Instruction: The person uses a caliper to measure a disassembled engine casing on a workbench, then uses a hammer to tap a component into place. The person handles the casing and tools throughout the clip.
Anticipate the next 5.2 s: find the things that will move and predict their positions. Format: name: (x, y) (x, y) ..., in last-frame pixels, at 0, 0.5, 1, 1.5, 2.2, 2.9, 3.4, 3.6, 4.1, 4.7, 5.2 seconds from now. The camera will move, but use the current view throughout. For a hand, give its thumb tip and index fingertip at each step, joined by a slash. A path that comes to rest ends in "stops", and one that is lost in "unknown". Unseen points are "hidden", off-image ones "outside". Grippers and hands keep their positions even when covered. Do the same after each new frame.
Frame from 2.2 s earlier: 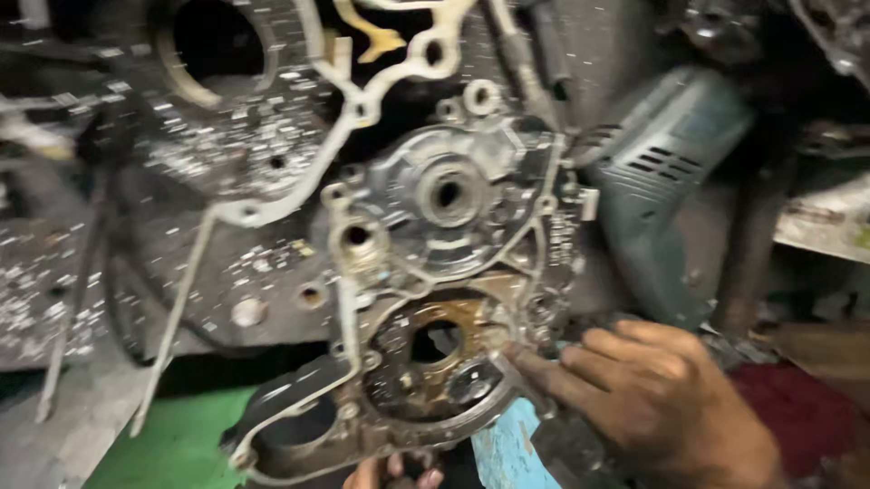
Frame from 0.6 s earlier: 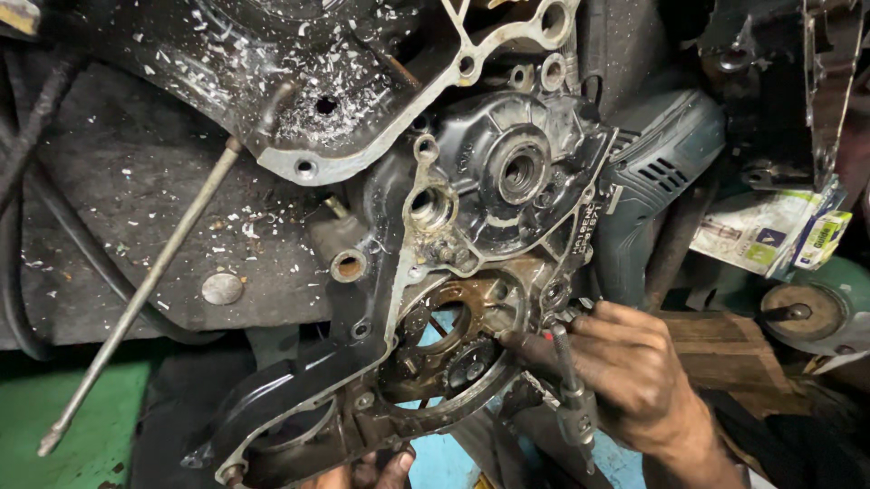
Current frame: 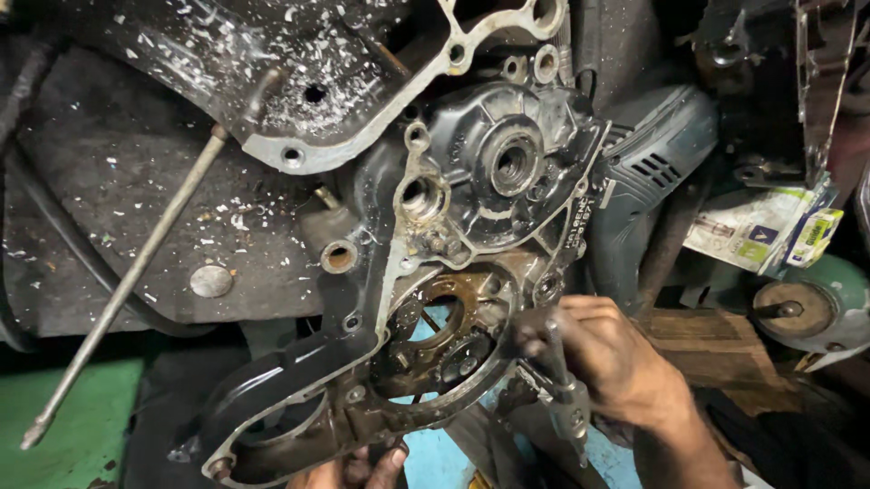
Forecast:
dark engine crankcase half with gear: (449, 269) (460, 261) (465, 253) (475, 237) (475, 230) (482, 216) (488, 204) (490, 199) (482, 199) (493, 194) (500, 193)
left hand: (399, 451)/(361, 407) (400, 448)/(369, 411) (401, 443)/(366, 404) (409, 445)/(379, 400) (407, 442)/(373, 383) (416, 437)/(385, 376) (415, 440)/(390, 384) (413, 447)/(387, 392) (416, 441)/(385, 381) (420, 437)/(386, 381) (417, 443)/(393, 384)
right hand: (526, 358)/(530, 336) (540, 334)/(522, 339) (547, 312)/(502, 319) (595, 327)/(510, 316) (585, 320)/(567, 313) (582, 328)/(519, 283) (576, 274)/(522, 274) (555, 290)/(527, 307) (563, 293)/(515, 296) (552, 285)/(504, 311) (577, 317)/(539, 286)

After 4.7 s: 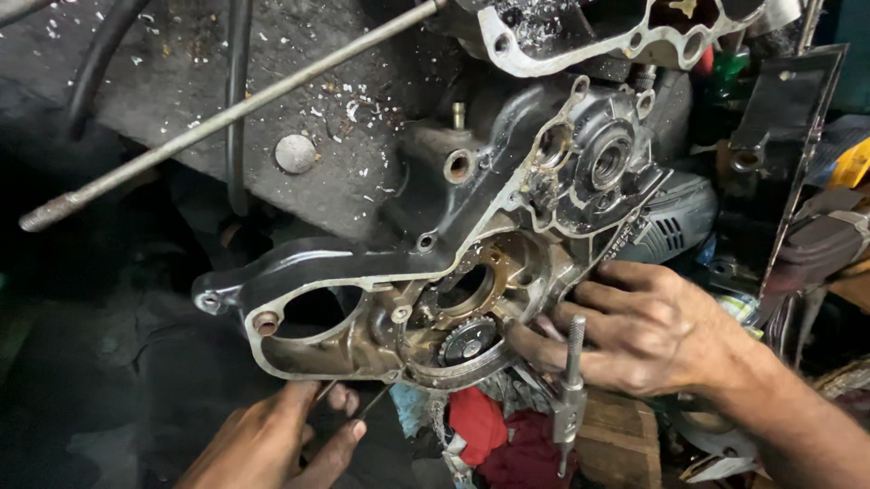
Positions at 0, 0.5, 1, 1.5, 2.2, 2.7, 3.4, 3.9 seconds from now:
dark engine crankcase half with gear: (506, 224) (512, 225) (514, 216) (525, 216) (531, 216) (511, 221) (529, 233) (511, 228)
left hand: (354, 435)/(334, 369) (348, 442)/(339, 374) (357, 430)/(339, 391) (380, 420)/(360, 372) (384, 420)/(371, 377) (375, 424)/(360, 370) (383, 425)/(372, 383) (380, 423)/(375, 362)
right hand: (555, 309)/(510, 316) (568, 345)/(549, 303) (581, 328)/(533, 324) (574, 300)/(548, 306) (626, 335)/(575, 307) (577, 337)/(580, 300) (586, 326)/(553, 295) (617, 296)/(620, 278)

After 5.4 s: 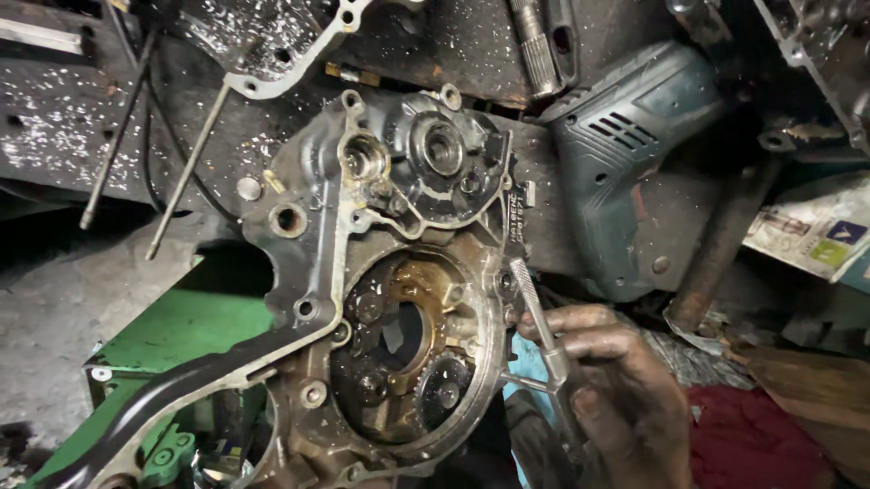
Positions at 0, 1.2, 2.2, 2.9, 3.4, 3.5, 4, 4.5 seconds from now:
dark engine crankcase half with gear: (394, 278) (413, 204) (421, 202) (422, 201) (414, 186) (415, 185) (404, 187) (400, 182)
steel tap wrench: (557, 369) (472, 336) stops
left hand: (378, 458)/(375, 419) (401, 371)/(410, 331) (401, 374)/(411, 330) (399, 377)/(412, 345) (404, 358)/(418, 319) (403, 356)/(419, 317) (400, 356)/(421, 317) (398, 356)/(422, 311)
right hand: (576, 390)/(563, 349) (298, 332)/(325, 274) (309, 294)/(334, 250) (308, 292)/(337, 255) (297, 279)/(335, 238) (297, 277)/(337, 250) (294, 284)/(316, 252) (295, 285)/(318, 259)

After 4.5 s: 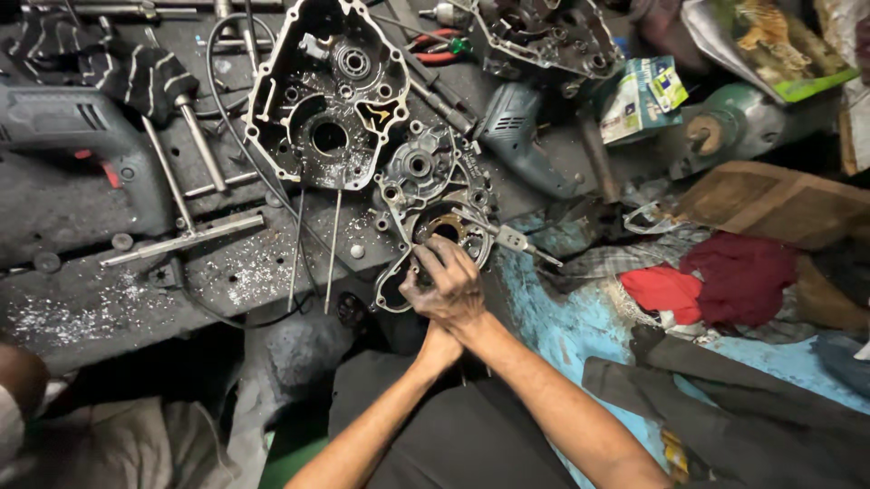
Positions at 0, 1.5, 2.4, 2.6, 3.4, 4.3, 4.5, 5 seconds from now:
dark engine crankcase half with gear: (430, 204) (419, 198) (419, 201) (419, 199) (415, 199) (413, 194) stops
left hand: (480, 311)/(476, 279) (473, 303)/(469, 290) (475, 295)/(457, 291) (476, 293)/(456, 284) (472, 298)/(460, 289) (476, 297)/(475, 297) stops
right hand: (412, 273)/(419, 247) (427, 263)/(419, 244) (431, 262)/(422, 243) (431, 266)/(419, 246) (433, 260)/(421, 242) (469, 251)/(465, 241) (456, 93)/(467, 79) (433, 102)/(453, 83)

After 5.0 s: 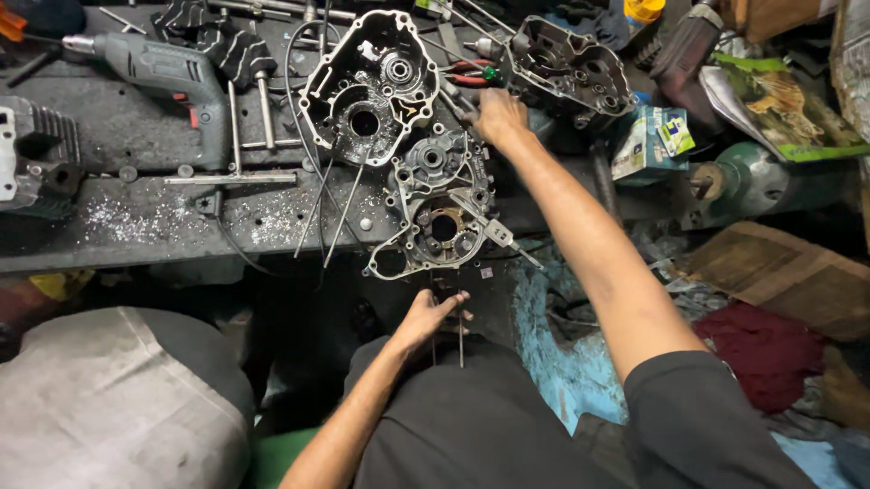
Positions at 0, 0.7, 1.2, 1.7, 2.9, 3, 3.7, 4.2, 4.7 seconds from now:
dark engine crankcase half with gear: (438, 198) (439, 207) (442, 206) (442, 207) (434, 208) (435, 207) (437, 230) (476, 261) (518, 233)
flat metal file: (457, 52) (459, 285) (437, 267) (429, 272) (469, 294) (476, 299) (542, 220) (511, 209) hidden
left hand: (460, 295)/(465, 295) (386, 266)/(386, 255) (390, 262)/(394, 258) (390, 264)/(395, 259) (416, 229)/(413, 224) (415, 227)/(411, 222) (381, 314)/(366, 313) (429, 360)/(425, 335) (447, 340)/(464, 332)
right hand: (453, 110)/(475, 98) (465, 305)/(463, 276) (440, 281)/(443, 259) (430, 297)/(434, 270) (475, 324)/(484, 300) (483, 330)/(492, 307) (553, 243)/(556, 223) (519, 217)/(515, 209) (543, 200)/(542, 193)

